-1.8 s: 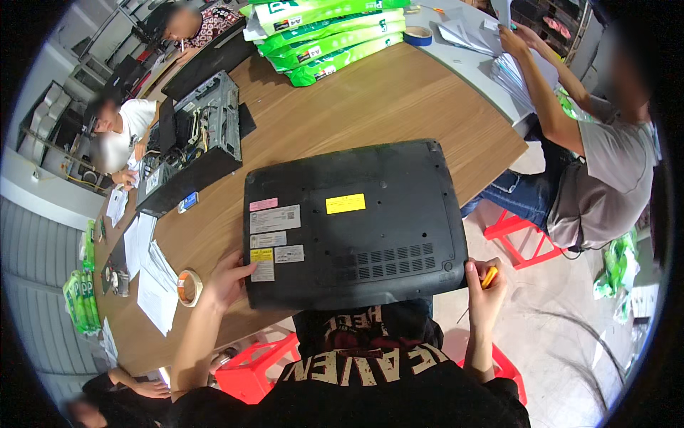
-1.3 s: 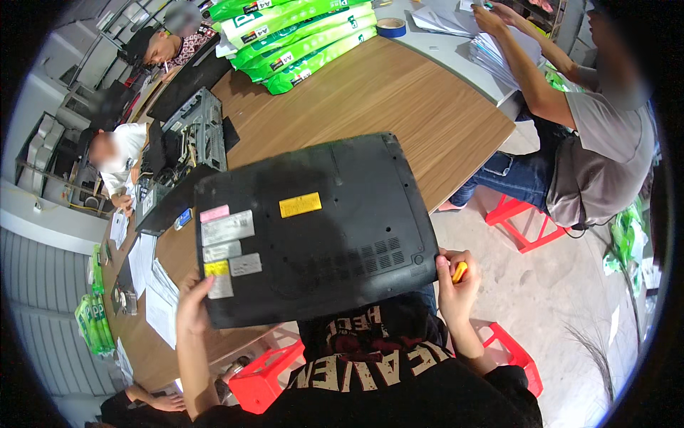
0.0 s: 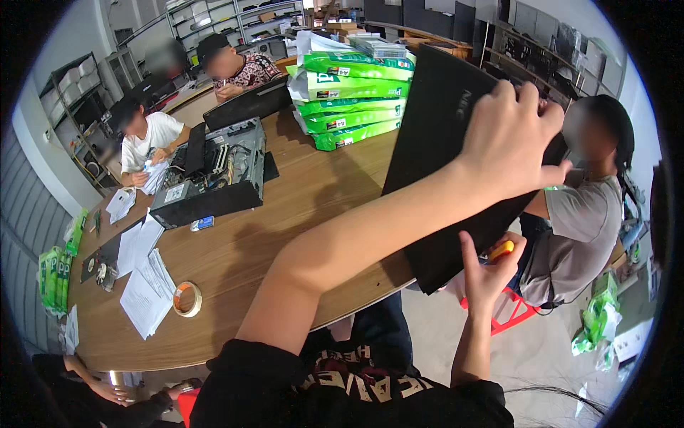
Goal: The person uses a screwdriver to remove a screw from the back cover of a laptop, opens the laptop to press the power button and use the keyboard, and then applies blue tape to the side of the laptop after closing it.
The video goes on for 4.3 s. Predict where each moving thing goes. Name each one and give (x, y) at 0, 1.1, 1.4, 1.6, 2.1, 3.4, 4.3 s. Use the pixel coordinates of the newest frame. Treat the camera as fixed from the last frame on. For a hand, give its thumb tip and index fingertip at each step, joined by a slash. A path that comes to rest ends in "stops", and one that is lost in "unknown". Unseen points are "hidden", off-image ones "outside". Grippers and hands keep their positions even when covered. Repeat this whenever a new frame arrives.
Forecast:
black NEC laptop: (460, 160) (397, 245) (402, 247) (400, 245) (399, 233) (348, 225) (366, 216)
yellow and red screwdriver: (498, 253) (461, 283) (461, 287) (460, 287) (454, 271) (445, 277) (392, 299)
left hand: (556, 163)/(542, 120) (359, 337)/(357, 291) (336, 307)/(331, 273) (326, 284)/(325, 260) (304, 248)/(310, 232) (332, 286)/(332, 269) (279, 149)/(273, 133)
right hand: (457, 239)/(500, 235) (447, 271)/(460, 275) (451, 272)/(459, 277) (453, 271)/(459, 277) (442, 249)/(451, 254) (425, 273)/(434, 271) (377, 291)/(389, 292)

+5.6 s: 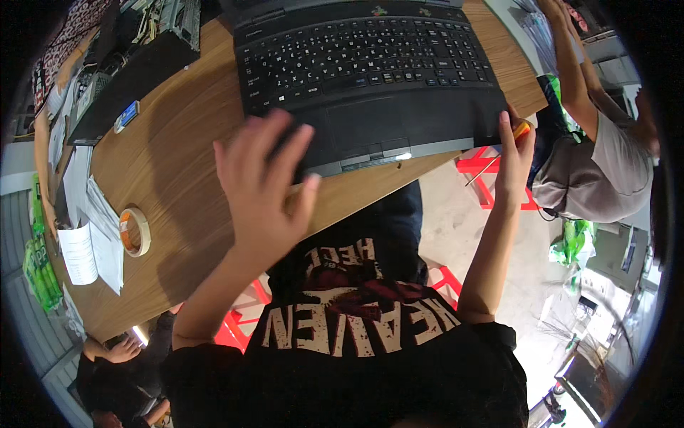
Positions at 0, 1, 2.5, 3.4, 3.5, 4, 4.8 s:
black NEC laptop: (369, 77) (357, 83) (348, 90) (354, 96) stops
yellow and red screwdriver: (508, 147) (406, 200) (376, 137) (385, 136) (385, 136) (419, 125) (441, 125)
left hand: (305, 175)/(286, 121) (345, 201)/(347, 165) (323, 247)/(276, 195) (311, 236)/(274, 198) stops
right hand: (504, 112)/(510, 108) (388, 200)/(410, 190) (364, 159)/(395, 161) (371, 154)/(400, 162) (372, 157)/(400, 164) (425, 129)/(441, 128) (470, 120)/(472, 132)

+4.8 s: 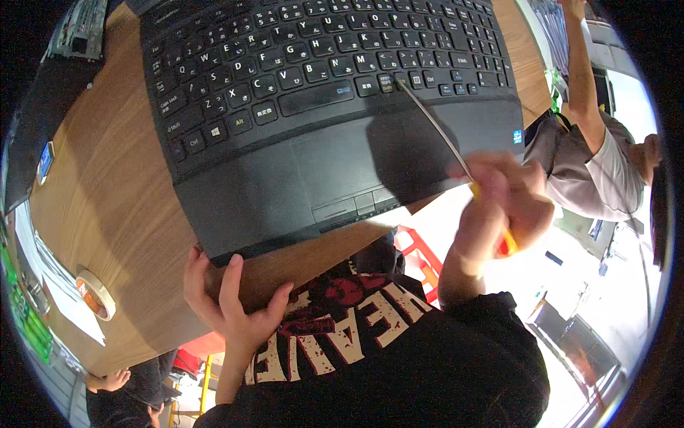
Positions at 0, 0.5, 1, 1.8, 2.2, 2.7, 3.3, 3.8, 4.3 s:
black NEC laptop: (331, 91) (328, 93) (325, 96) (344, 56) (346, 54) (343, 49) (339, 54) (380, 29) (477, 27)
yellow and red screwdriver: (470, 180) (496, 222) (439, 154) (483, 169) (458, 170) (467, 180) (462, 189) (453, 177) (468, 193)
left hand: (286, 281)/(235, 258) (283, 279)/(235, 257) (282, 279)/(234, 260) (259, 271)/(221, 249) (241, 268)/(219, 249) (241, 267)/(221, 251) (241, 266)/(221, 252) (231, 276)/(212, 256) (398, 255)/(399, 217)
right hand: (513, 191)/(508, 200) (508, 202)/(495, 188) (466, 177)/(477, 190) (460, 177)/(485, 184) (449, 176)/(462, 185) (460, 179)/(470, 194) (453, 187)/(466, 203) (443, 183)/(453, 188) (460, 199)/(458, 205)

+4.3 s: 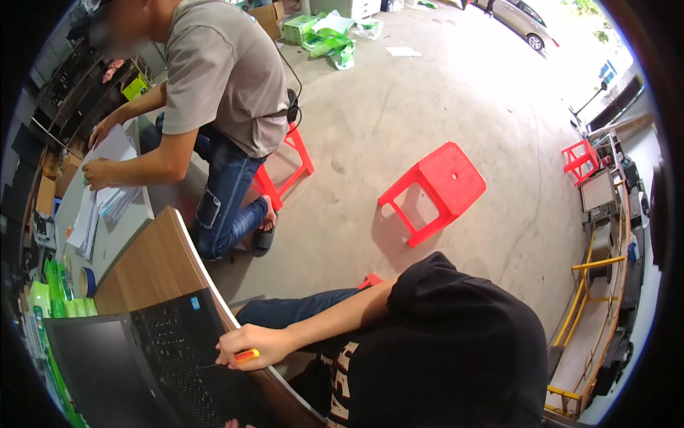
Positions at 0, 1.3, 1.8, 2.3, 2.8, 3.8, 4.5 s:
yellow and red screwdriver: (233, 358) (250, 279) (251, 304) (261, 301) (261, 306) (265, 310) (266, 331)
left hand: (244, 426)/(235, 420) (221, 378)/(199, 365) (202, 391)/(179, 382) (205, 412)/(190, 401) (205, 420)/(188, 411) (193, 408)/(189, 398) (195, 423)/(198, 418)
right hand: (236, 367)/(241, 363) (216, 255)/(234, 273) (229, 310)/(246, 317) (237, 302)/(254, 309) (240, 309)/(255, 315) (234, 296)/(258, 302) (229, 322)/(252, 321)

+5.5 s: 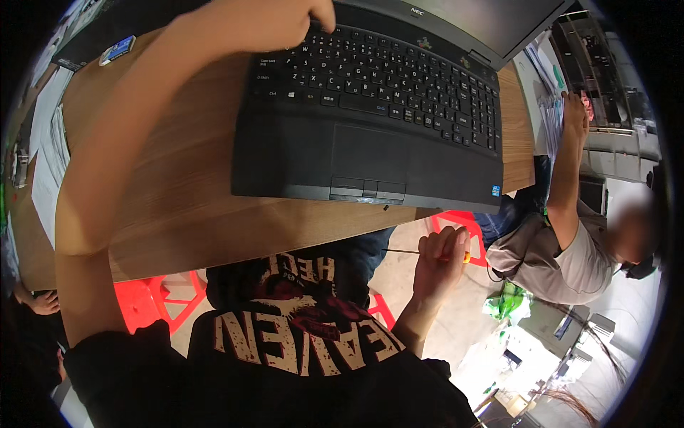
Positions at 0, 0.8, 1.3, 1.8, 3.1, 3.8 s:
yellow and red screwdriver: (433, 255) (433, 251) (401, 271) (218, 128) (166, 112) (206, 130)
left hand: (299, 22)/(322, 30) (293, 19)/(315, 28) (312, 285)/(342, 238) (238, 182)/(249, 179) (172, 129)/(190, 120) (219, 158)/(217, 157)
right hand: (464, 233)/(451, 252) (457, 231)/(446, 248) (491, 288)/(404, 251) (394, 99)/(404, 70) (387, 104)/(374, 38) (501, 113)/(520, 91)

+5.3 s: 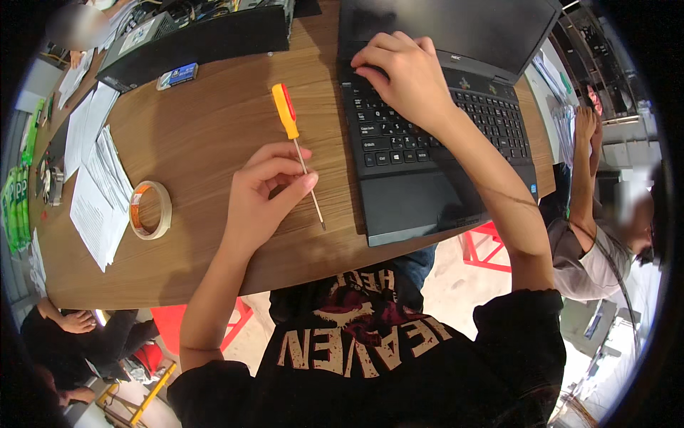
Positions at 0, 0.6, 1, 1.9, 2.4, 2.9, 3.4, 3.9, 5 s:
yellow and red screwdriver: (297, 148) (287, 150) (292, 148) (289, 146) (299, 145) (305, 150) (294, 143) (279, 134) (377, 241)
left hand: (307, 181)/(308, 178) (304, 180)/(299, 178) (307, 177)/(302, 178) (306, 181)/(298, 178) (312, 175)/(306, 173) (319, 182)/(311, 178) (306, 171)/(298, 169) (299, 159)/(289, 160) (334, 205)/(319, 210)
right hand: (365, 69)/(364, 67) (393, 66)/(396, 60) (384, 59)/(382, 54) (360, 52)/(357, 49) (366, 58)/(371, 56) (389, 149)/(383, 140) (353, 132)/(346, 124) (371, 64)/(355, 45) (398, 243)/(402, 228)

